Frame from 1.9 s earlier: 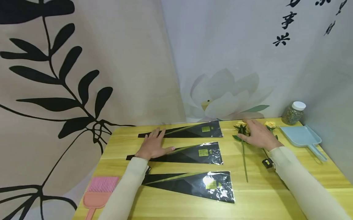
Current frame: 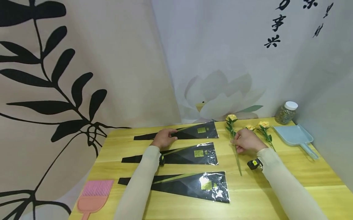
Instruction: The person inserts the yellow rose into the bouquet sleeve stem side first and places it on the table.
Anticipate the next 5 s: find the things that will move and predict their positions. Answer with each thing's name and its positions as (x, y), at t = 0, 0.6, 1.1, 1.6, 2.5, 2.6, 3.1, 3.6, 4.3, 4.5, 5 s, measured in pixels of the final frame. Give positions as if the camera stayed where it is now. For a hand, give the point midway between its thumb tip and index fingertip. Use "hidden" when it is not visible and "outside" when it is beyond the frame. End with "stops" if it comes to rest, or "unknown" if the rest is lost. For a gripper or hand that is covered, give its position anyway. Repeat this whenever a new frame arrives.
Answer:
yellow rose with green stem: (234, 141) (236, 137) (236, 143) (234, 124) stops
black tapered bouquet sleeve: (184, 133) (185, 134) (185, 135) (185, 135) (186, 135) (186, 135) (186, 135) (187, 135) (176, 137) (177, 137) (178, 139)
left hand: (174, 135) (175, 136) (176, 136) (178, 135) (183, 137) (182, 137) (183, 137) (183, 136) (194, 134) (200, 133) (205, 133)
right hand: (229, 142) (231, 138) (233, 142) (221, 133) (207, 129) (207, 128) (209, 126) (212, 131) stops

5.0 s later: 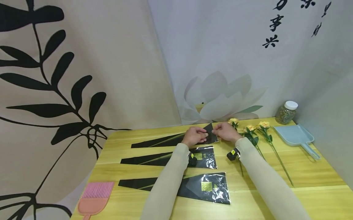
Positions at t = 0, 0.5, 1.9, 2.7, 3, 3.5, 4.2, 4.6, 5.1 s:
yellow rose with green stem: (234, 124) (234, 124) (234, 124) (234, 124) (234, 124) (237, 144) (236, 143) (234, 130) (233, 122)
right hand: (210, 132) (207, 132) (212, 132) (222, 135) (227, 138) (232, 144) (230, 147) (229, 135) (225, 128)

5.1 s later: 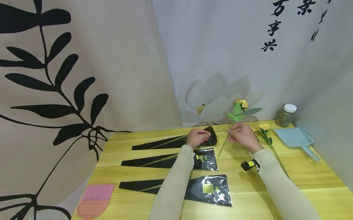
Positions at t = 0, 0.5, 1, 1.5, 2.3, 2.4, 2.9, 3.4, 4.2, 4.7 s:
yellow rose with green stem: (233, 124) (239, 118) (238, 118) (234, 120) (233, 121) (233, 121) (233, 120) (230, 122) (224, 122) (224, 122)
left hand: (207, 134) (207, 134) (207, 134) (208, 134) (209, 136) (209, 137) (210, 133) (209, 130) stops
right hand: (226, 130) (229, 122) (229, 122) (225, 123) (224, 124) (224, 124) (223, 124) (218, 127) (215, 125) (218, 122)

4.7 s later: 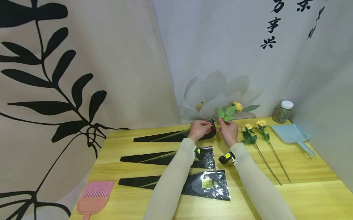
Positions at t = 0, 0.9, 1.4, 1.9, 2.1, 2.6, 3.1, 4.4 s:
yellow rose with green stem: (222, 119) (218, 122) (215, 120) (216, 121) (216, 121) (214, 122) (213, 124) (210, 125)
right hand: (216, 119) (210, 124) (213, 120) (218, 118) (216, 119) (213, 121) (209, 125) (211, 121)

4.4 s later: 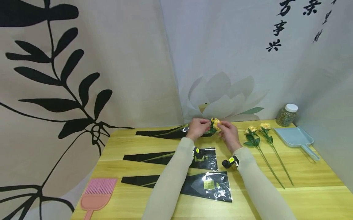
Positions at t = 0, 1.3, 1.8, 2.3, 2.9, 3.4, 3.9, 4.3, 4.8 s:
yellow rose with green stem: (213, 126) hidden hidden hidden (198, 135) (197, 135) (196, 136) (192, 137) (192, 137)
black tapered bouquet sleeve: (181, 132) (179, 135) (179, 137) (179, 138) (177, 138) (178, 137) stops
left hand: (208, 123) (207, 126) (209, 128) (209, 128) (192, 132) (191, 135) (188, 133) (189, 141) (191, 153)
right hand: (215, 122) (206, 130) (207, 131) (210, 130) (209, 130) (210, 129) (213, 131) (211, 138) (207, 150)

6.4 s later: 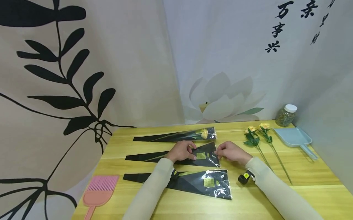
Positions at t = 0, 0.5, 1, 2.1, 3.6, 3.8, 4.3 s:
left hand: (193, 154) (194, 152) (204, 149) (205, 148) (208, 149) stops
right hand: (212, 154) (212, 152) (210, 151) (212, 152) (249, 145) (254, 149) (256, 155)

